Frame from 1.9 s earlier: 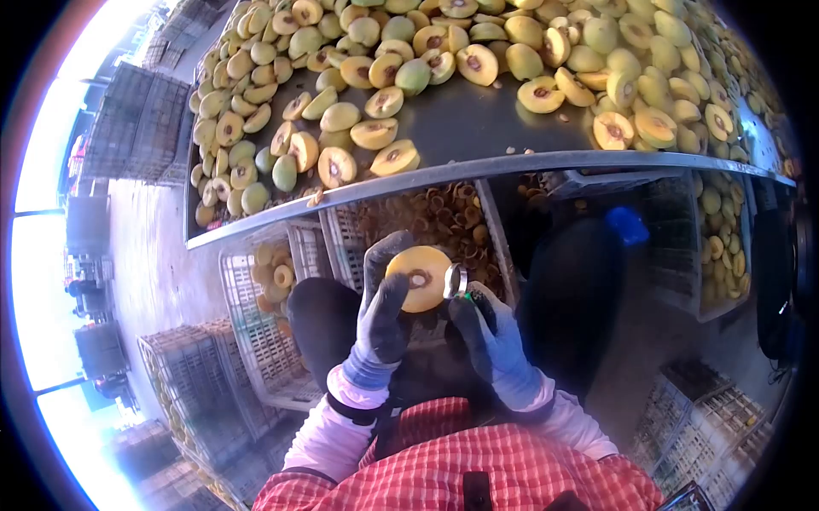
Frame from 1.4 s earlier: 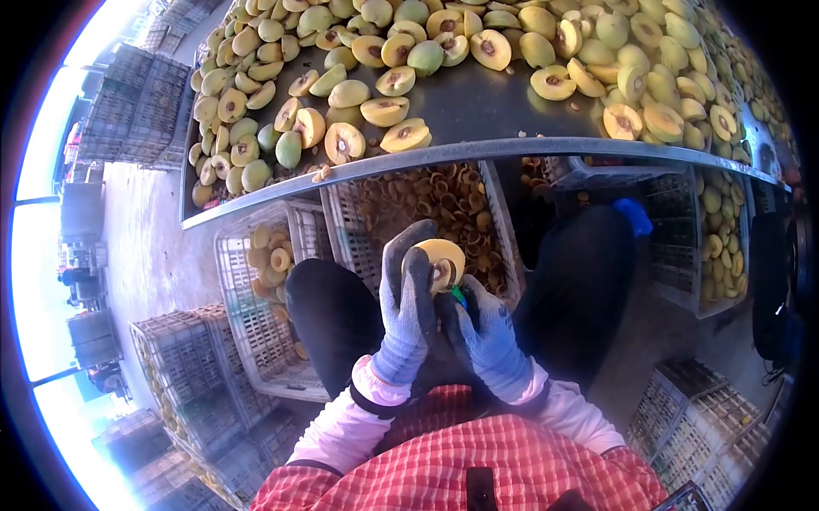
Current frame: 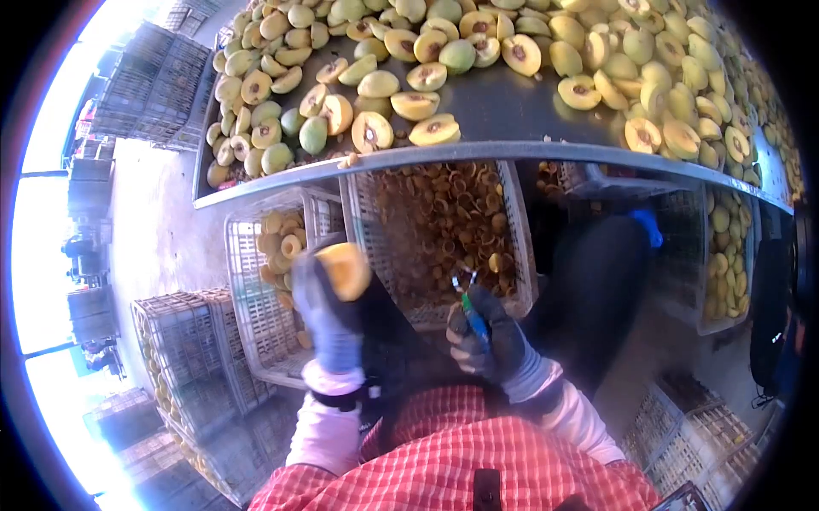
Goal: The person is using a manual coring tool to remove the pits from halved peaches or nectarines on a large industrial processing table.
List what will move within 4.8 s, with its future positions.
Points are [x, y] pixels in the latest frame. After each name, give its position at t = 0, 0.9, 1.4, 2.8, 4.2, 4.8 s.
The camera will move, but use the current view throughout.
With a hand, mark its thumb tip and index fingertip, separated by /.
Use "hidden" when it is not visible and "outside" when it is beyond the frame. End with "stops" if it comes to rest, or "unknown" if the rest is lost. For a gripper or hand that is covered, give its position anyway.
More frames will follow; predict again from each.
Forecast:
coring tool with green and blue handle: [471, 310] [507, 242] [472, 288] [485, 315] [487, 287] [488, 288]
yellow peach half: [371, 132] [432, 192] [454, 258] [416, 271] hidden hidden
yellow peach half: [435, 130] [435, 130] [435, 130] [435, 130] [483, 251] [488, 255]
left hand: [330, 255]/[329, 243] [436, 198]/[406, 172] [454, 254]/[452, 231] [382, 258]/[399, 253] [472, 247]/[472, 236] [474, 243]/[477, 233]
right hand: [481, 287]/[463, 324] [481, 258]/[480, 248] [467, 288]/[477, 273] [491, 297]/[477, 339] [476, 298]/[478, 287] [478, 296]/[471, 293]

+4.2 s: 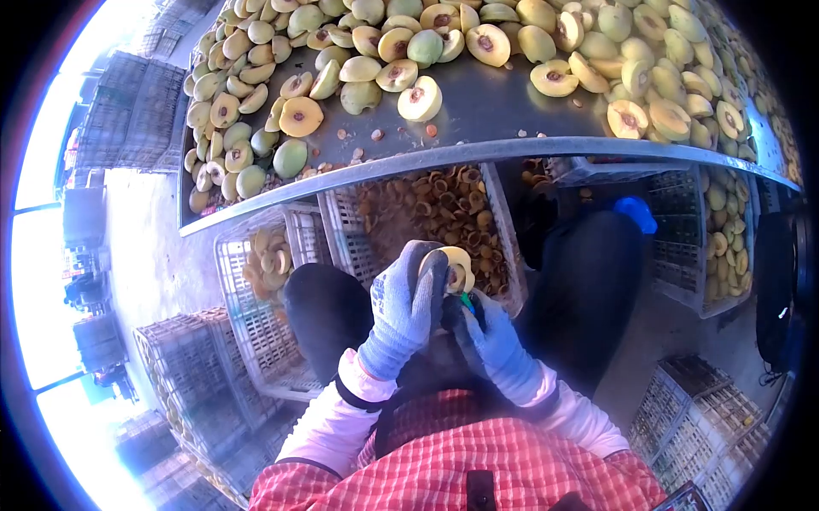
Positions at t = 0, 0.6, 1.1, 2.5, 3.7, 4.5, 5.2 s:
coring tool with green and blue handle: [465, 300] [467, 300] [468, 307] [446, 301] [460, 301] [465, 306] [424, 324]
yellow peach half: [420, 98] [420, 98] [420, 98] [436, 88] [445, 274] [454, 282] hidden
left hand: [442, 264]/[443, 251] [443, 260]/[449, 246] [452, 268]/[451, 259] [438, 100]/[408, 84] [432, 264]/[438, 248] [458, 270]/[457, 254] [263, 253]/[246, 243]
right hand: [453, 313]/[455, 301] [457, 310]/[451, 305] [455, 317]/[449, 324] [451, 301]/[433, 329] [454, 311]/[462, 298] [460, 322]/[449, 336] [429, 313]/[420, 349]

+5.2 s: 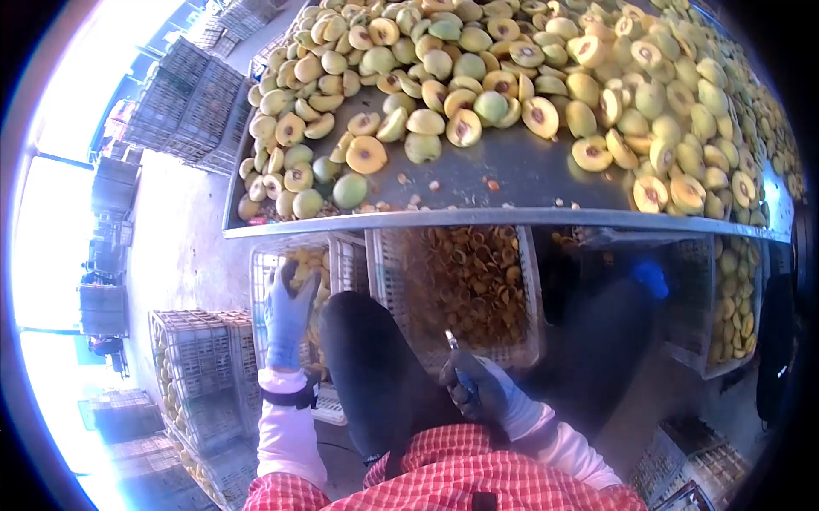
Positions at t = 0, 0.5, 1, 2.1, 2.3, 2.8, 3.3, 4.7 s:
coring tool with green and blue handle: [457, 358] [464, 329] [487, 312] [525, 317] [532, 309] [521, 311] hidden [510, 341]
left hand: [316, 272]/[299, 260] [425, 110]/[407, 92] [666, 110]/[664, 74] [568, 117]/[560, 95] [717, 183]/[718, 163] [649, 157]/[650, 136] [702, 199]/[706, 165] [488, 321]/[477, 292]
right hand: [462, 349]/[449, 379] [464, 323]/[454, 347] [486, 314]/[472, 336] [529, 322]/[511, 340] [535, 315]/[513, 330] [520, 316]/[506, 330] [539, 327]/[521, 338] [503, 342]/[519, 323]

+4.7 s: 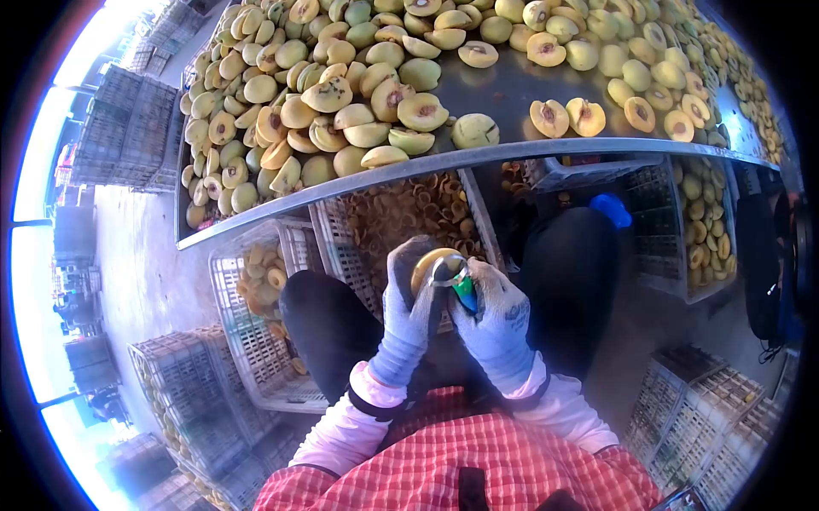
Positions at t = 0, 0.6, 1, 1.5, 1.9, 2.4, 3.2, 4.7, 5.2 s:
coring tool with green and blue handle: [461, 286] [470, 307] [462, 295] [466, 304] [469, 332] [439, 341] hidden [450, 285] [454, 321]
yellow peach half: [435, 270] [436, 272] [438, 276] [448, 276] [459, 286] [431, 298] hidden hidden hidden
yellow peach half: [384, 157] [384, 157] [384, 157] [384, 157] [384, 157] [384, 157] [384, 157] [445, 262] [450, 282]
left hand: [434, 269]/[418, 243] [424, 265]/[423, 245] [426, 270]/[421, 245] [444, 264]/[442, 252] [455, 275]/[463, 262] [417, 284]/[430, 273] [315, 197]/[283, 192] [431, 251]/[435, 233] [439, 276]/[439, 251]
right hand: [454, 288]/[467, 265] [446, 311]/[460, 297] [451, 310]/[457, 302] [457, 316]/[456, 307] [475, 305]/[467, 347] [446, 315]/[448, 359] [435, 304]/[415, 326] [447, 298]/[443, 292] [462, 300]/[457, 341]

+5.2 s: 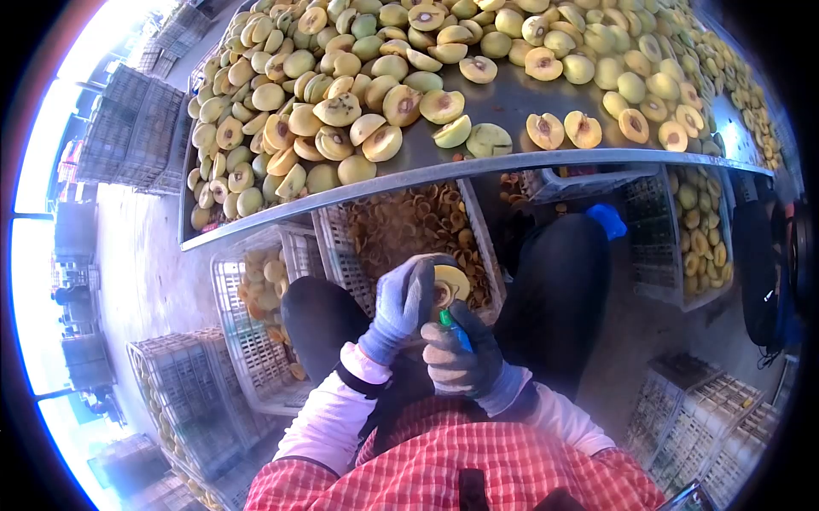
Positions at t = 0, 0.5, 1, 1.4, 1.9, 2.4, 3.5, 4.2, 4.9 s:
coring tool with green and blue handle: [450, 322] [437, 304] [467, 262] [472, 265] [448, 295] [452, 323] [409, 300] [443, 267] [440, 306]
yellow peach half: [381, 143] [381, 143] [402, 152] [437, 271] [424, 275] [436, 274] hidden hidden hidden
yellow peach half: hidden hidden hidden [376, 132] [376, 132] [376, 132] [376, 132] [406, 240] [428, 283]
left hand: [437, 280]/[437, 256] [284, 244]/[264, 232] [405, 185]/[401, 139] [416, 256]/[421, 235] [416, 266]/[417, 253] [444, 271]/[434, 251] [319, 207]/[293, 199] [392, 253]/[396, 200] [423, 288]/[427, 260]
right hand: [459, 303]/[453, 342] [445, 292]/[424, 321] [470, 269]/[442, 283] [456, 277]/[451, 263] [441, 311]/[449, 294] [454, 301]/[445, 335] [425, 307]/[404, 332] [439, 282]/[429, 290] [432, 319]/[431, 310]

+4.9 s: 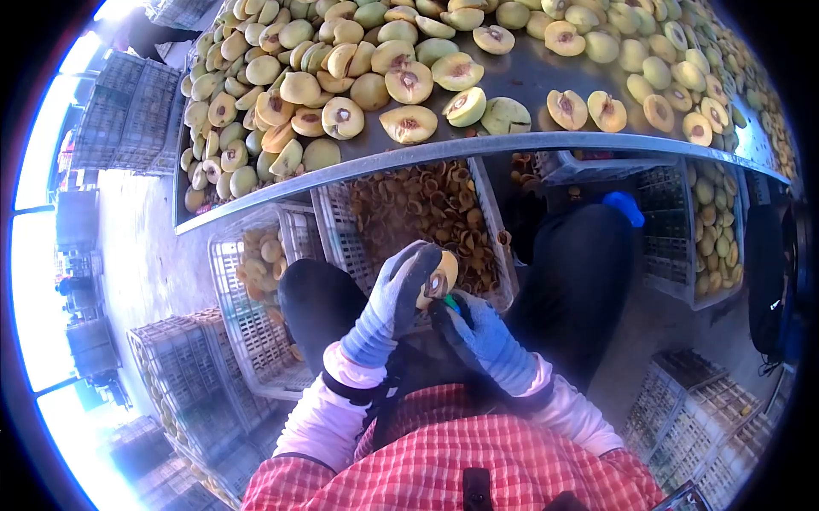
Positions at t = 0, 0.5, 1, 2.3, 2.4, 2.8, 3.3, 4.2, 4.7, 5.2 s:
coring tool with green and blue handle: [448, 299] [453, 295] [445, 288] [456, 327] [451, 336] [426, 289] [431, 244] [445, 287] [454, 297] [462, 315]
yellow peach half: [436, 276] [445, 268] [443, 268] [344, 287] [264, 280] hidden hidden hidden hidden hidden
yellow peach half: [342, 118] [342, 118] [342, 118] [342, 118] [342, 118] [339, 114] [408, 210] [433, 265] [447, 268] [456, 269]
left hand: [430, 280]/[435, 249] [443, 261]/[442, 247] [442, 255]/[449, 246] [305, 274]/[321, 259] [249, 276]/[252, 266] [348, 121]/[315, 102] [415, 218]/[388, 186] [430, 245]/[435, 237] [453, 252]/[456, 247] [429, 246]/[454, 252]
right hand: [439, 314]/[438, 302] [442, 303]/[434, 309] [446, 301]/[433, 328] [463, 306]/[449, 348] [457, 318]/[440, 356] [432, 300]/[403, 316] [439, 264]/[418, 280] [433, 300]/[425, 304] [461, 293]/[443, 331] [470, 291]/[458, 335]

